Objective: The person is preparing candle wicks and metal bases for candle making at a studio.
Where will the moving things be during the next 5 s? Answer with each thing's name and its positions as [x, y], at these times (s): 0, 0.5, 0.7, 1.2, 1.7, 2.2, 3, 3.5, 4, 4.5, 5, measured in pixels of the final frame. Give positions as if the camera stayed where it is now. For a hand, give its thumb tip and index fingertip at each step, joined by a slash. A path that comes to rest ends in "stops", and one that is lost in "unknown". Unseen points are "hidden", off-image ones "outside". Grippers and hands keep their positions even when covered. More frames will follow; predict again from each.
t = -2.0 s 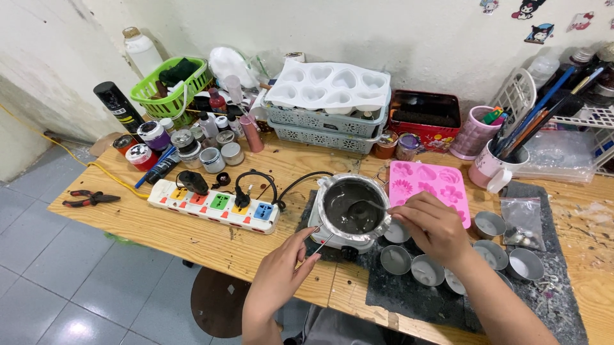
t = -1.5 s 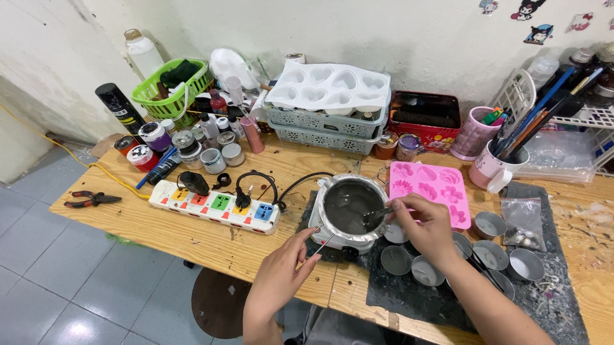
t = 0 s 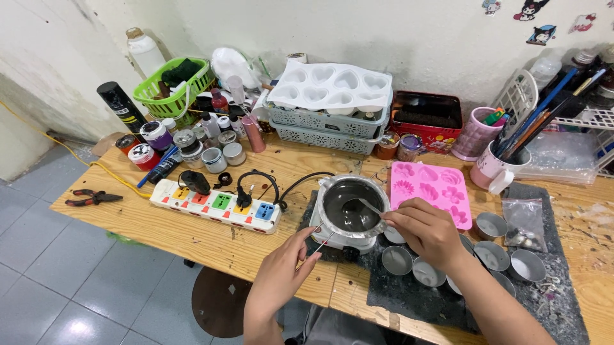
metal spoon: [369, 206] [364, 210] [374, 199] [376, 195] [374, 206] [379, 197] [377, 205] [371, 201] stops
left hand: [318, 256]/[309, 229] [319, 256]/[311, 229] [320, 257]/[312, 229] [328, 271]/[316, 237] [320, 266]/[310, 233] stops
right hand: [387, 221]/[385, 213] [385, 222]/[382, 214] [393, 213]/[392, 204] [397, 206]/[393, 198] [396, 196]/[387, 197] [402, 207]/[400, 200] [412, 192]/[404, 189] [407, 191]/[399, 189] [405, 192]/[397, 189] [406, 191]/[398, 189] [402, 193]/[395, 189]

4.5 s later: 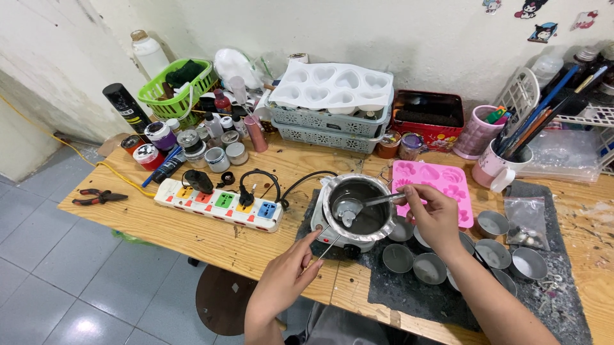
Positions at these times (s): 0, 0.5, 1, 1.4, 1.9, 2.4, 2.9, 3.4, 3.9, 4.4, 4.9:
metal spoon: [374, 201] [374, 201] [373, 199] [382, 196] [379, 207] [381, 194] [383, 210] [384, 196] [382, 212] [377, 204] [374, 215]
right hand: [408, 192]/[400, 189] [403, 194]/[397, 190] [407, 192]/[399, 188] [402, 210]/[401, 200] [409, 191]/[400, 192] [418, 191]/[413, 185] [400, 201]/[395, 202] [417, 189]/[412, 185] [402, 203]/[394, 203] [413, 195]/[406, 194] [395, 213]/[393, 211]

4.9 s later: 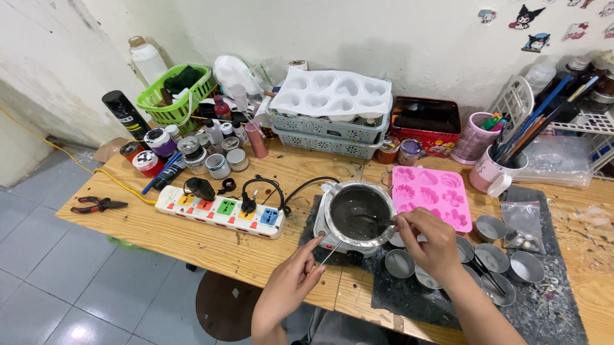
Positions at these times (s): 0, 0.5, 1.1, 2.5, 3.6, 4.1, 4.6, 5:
metal spoon: [378, 221] [373, 220] [373, 230] [367, 233] [373, 235] [380, 222] [389, 221] [389, 221]
dark metal tweezers: [487, 274] [487, 274] [487, 274] [487, 274] [487, 274] [487, 274] [481, 260] [488, 273]
left hand: [325, 271]/[319, 237] [326, 271]/[320, 236] [330, 272]/[322, 238] [330, 273]/[321, 238] [329, 271]/[314, 233] [334, 278]/[319, 245] [338, 285]/[330, 271] [338, 286]/[330, 271]
right hand: [399, 219]/[396, 217] [409, 215]/[400, 217] [401, 242]/[404, 239] [390, 278]/[394, 278] [402, 276]/[406, 278] [394, 220]/[394, 210] [482, 259]/[493, 255] [476, 279]/[485, 269]

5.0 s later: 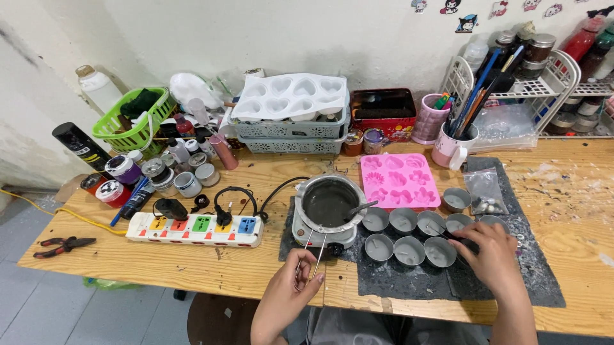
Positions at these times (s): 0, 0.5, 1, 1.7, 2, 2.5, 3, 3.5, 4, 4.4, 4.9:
dark metal tweezers: [460, 239] [391, 252] [350, 243] [385, 246] [432, 276] [537, 275] [538, 292] [519, 261] [491, 195] [494, 180] [353, 197]
small round metal tealight cup: [456, 199] [456, 199] [456, 199] [456, 199] [456, 199] [456, 199] [456, 199] [456, 199] [457, 198] [444, 177] [331, 209]
tiny round metal wick base: hidden hidden [320, 229] [358, 232] [396, 261] [511, 250] [505, 259] stops
right hand: [451, 247]/[457, 236] [387, 254]/[385, 242] [350, 248]/[353, 239] [386, 250]/[386, 244] [434, 280]/[431, 272] [534, 276]/[539, 273] [530, 297]/[540, 290] [507, 262]/[509, 249] [485, 192]/[491, 189] [490, 176]/[491, 167] [346, 199]/[345, 191]

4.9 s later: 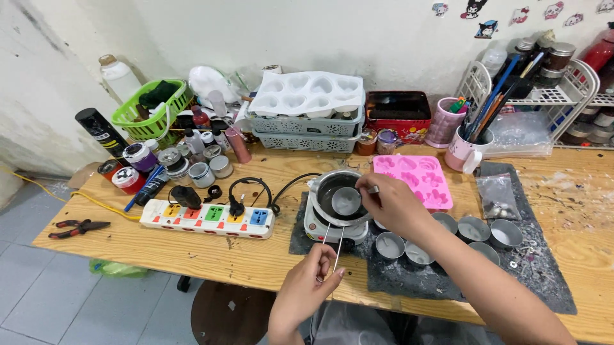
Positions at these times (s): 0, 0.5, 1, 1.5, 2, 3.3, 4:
dark metal tweezers: [370, 190] [401, 186] [394, 182] [371, 180] [380, 181] [370, 189] [394, 188]
left hand: [344, 271]/[332, 261] [332, 262]/[316, 272] [329, 263]/[312, 277] [333, 263]/[313, 276] stops
right hand: [362, 192]/[361, 185] [398, 192]/[401, 183] [397, 184]/[395, 176] [374, 181]/[373, 175] [384, 182]/[382, 177] [377, 190]/[372, 184] [420, 183]/[415, 177]

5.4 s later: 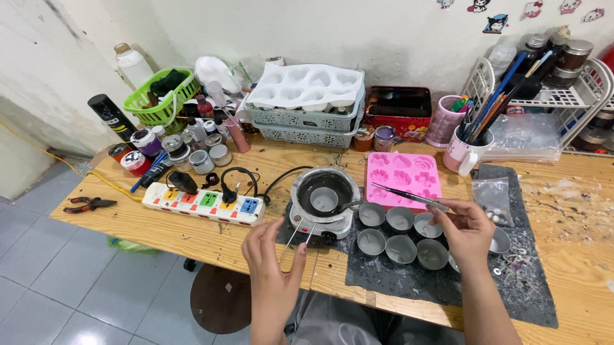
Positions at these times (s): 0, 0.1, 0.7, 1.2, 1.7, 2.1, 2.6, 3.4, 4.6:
dark metal tweezers: [410, 196] [412, 194] [437, 180] [420, 181] [429, 174] [430, 173] [434, 172] [439, 171] [425, 182]
left hand: [303, 246]/[277, 221] [319, 245]/[300, 221] [444, 201]/[443, 198] [432, 200]/[437, 202] [434, 200]/[430, 198] [436, 201]/[432, 196] [435, 201]/[433, 198] [431, 204]/[426, 201] [359, 195]/[355, 189]
right hand: [435, 211]/[441, 202] [437, 209]/[444, 201] [451, 210]/[460, 207] [439, 211]/[447, 204] [438, 213]/[442, 205] [439, 214]/[443, 206] [438, 212]/[442, 207] [449, 209]/[454, 201] [443, 212]/[446, 203]

